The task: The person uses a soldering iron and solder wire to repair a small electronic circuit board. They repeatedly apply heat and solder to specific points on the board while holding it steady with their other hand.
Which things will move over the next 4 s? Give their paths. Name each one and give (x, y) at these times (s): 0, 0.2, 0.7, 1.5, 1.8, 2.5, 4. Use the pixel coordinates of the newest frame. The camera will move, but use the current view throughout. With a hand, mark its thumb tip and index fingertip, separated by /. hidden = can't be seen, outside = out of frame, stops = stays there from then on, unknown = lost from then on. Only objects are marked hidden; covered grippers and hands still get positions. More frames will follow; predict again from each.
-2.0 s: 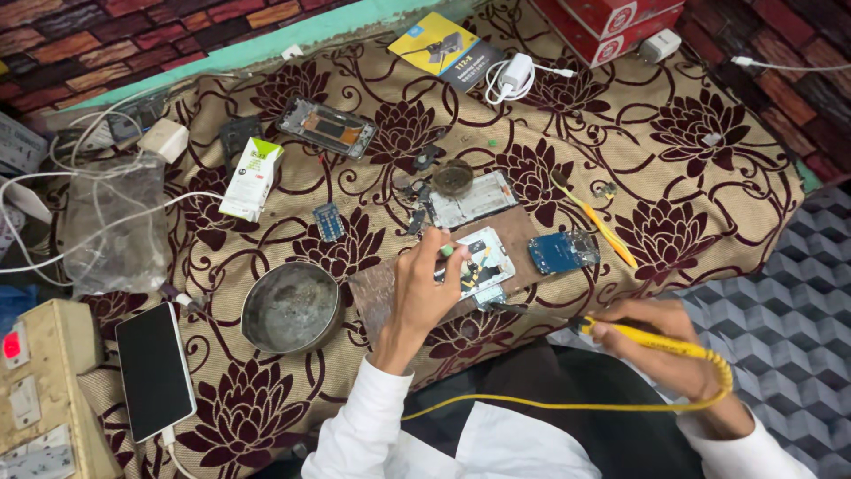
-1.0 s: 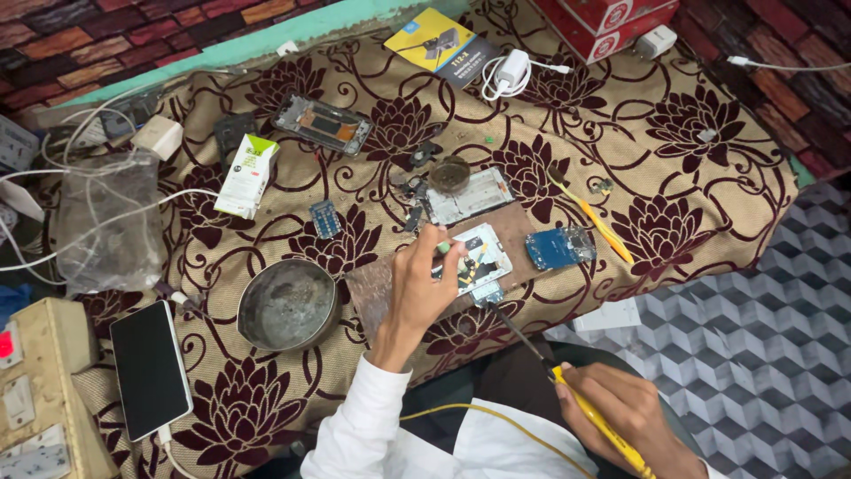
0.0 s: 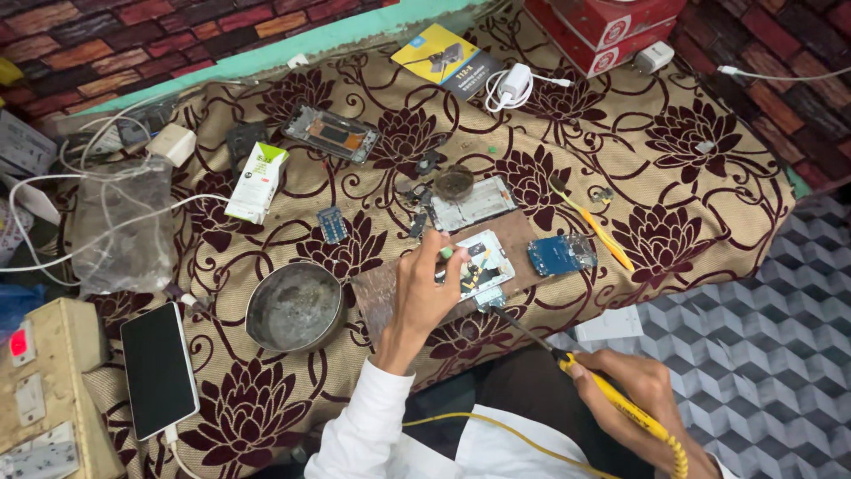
yellow soldering iron: (580, 371) (576, 364) (599, 357) (533, 196) (492, 191) (350, 278) (331, 263)
green and white screwdriver: (445, 253) (445, 251) (442, 254) (450, 268) (451, 271) (376, 351) (273, 442)
left hand: (462, 249)/(448, 242) (462, 250)/(449, 244) (460, 252)/(447, 247) (463, 265)/(450, 267) (465, 274)/(454, 272) (385, 341)/(348, 362) outside/(242, 462)
right hand: (576, 371)/(574, 362) (575, 374)/(573, 363) (597, 356)/(594, 352) (520, 194)/(526, 188) (474, 193)/(476, 183) (333, 297)/(340, 282) (331, 272)/(323, 264)

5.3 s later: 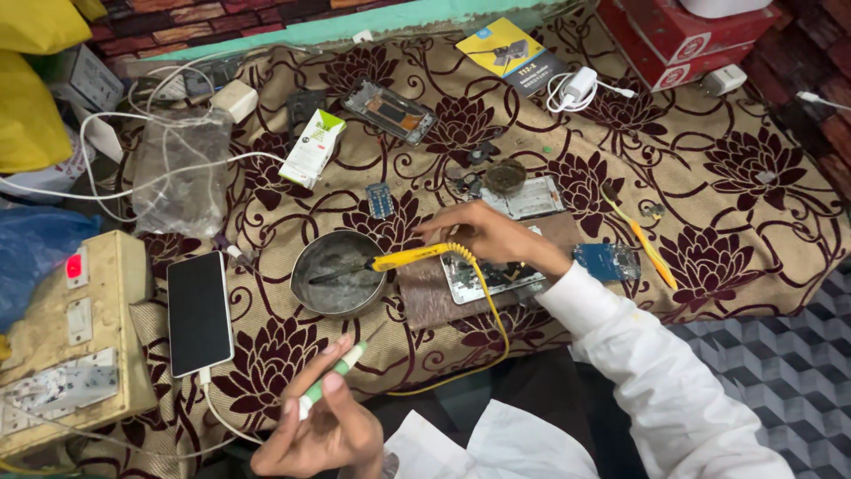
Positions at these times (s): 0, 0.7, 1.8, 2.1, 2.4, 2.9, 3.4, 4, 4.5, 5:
green and white screwdriver: (343, 366) (568, 347) (586, 316) (568, 325) (651, 324) (601, 311) (607, 306) (631, 310) (685, 325) (652, 339)
long blue circuit board: (534, 297) (534, 297) (534, 297) (534, 297) (534, 297) (542, 296) (543, 293) (550, 297) (584, 310) (561, 319)
white opened phone frame: (492, 274) (492, 274) (515, 260) (514, 259) (514, 259) (512, 256) (514, 255) (519, 256) (528, 253) (551, 252)
left hand: (324, 371)/(285, 400) (570, 350)/(576, 349) (523, 306)/(533, 295) (516, 298)/(523, 292) (515, 294)/(521, 291) (521, 290)/(524, 287) (520, 291)/(527, 284) (520, 286)/(526, 276) (536, 300)/(551, 261) (545, 267)/(593, 266)
right hand: (442, 247)/(412, 226) (602, 354)/(574, 364) (599, 338)/(586, 308) (551, 336)/(569, 324) (602, 317)/(623, 334) (553, 323)/(577, 332) (557, 314)/(580, 325) (585, 318)/(602, 327) (633, 331)/(652, 342) (598, 343)/(619, 355)

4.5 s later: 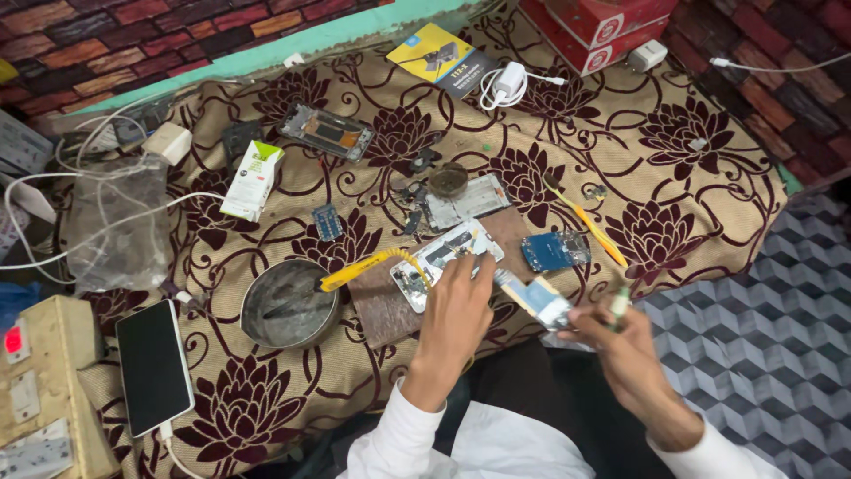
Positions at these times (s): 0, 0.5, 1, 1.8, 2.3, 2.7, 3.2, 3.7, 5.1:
green and white screwdriver: (620, 302) (587, 322) (565, 327) (529, 336) (524, 327) (524, 246) (512, 253) stops
long blue circuit board: (536, 299) (509, 314) (472, 308) (449, 312) (457, 303) (431, 292) (444, 288) (458, 269) (450, 276)
yellow-orange toothbrush: (588, 222) (588, 222) (588, 222) (588, 222) (588, 222) (588, 222) (581, 221) (607, 244) (541, 298)
left hand: (480, 300)/(487, 260) (474, 268)/(523, 259) (417, 262)/(480, 295) (389, 288)/(433, 317) (404, 258)/(440, 298) (379, 250)/(415, 286) (411, 235)/(435, 274) (438, 213)/(459, 253) (435, 221)/(447, 262)
right hand: (581, 314)/(598, 322) (546, 331)/(567, 340) (581, 305)/(575, 342) (536, 341)/(545, 346) (527, 334)/(536, 338) (532, 271)/(529, 239) (579, 236)/(592, 217) (618, 253)/(609, 245) (547, 305)/(550, 291)

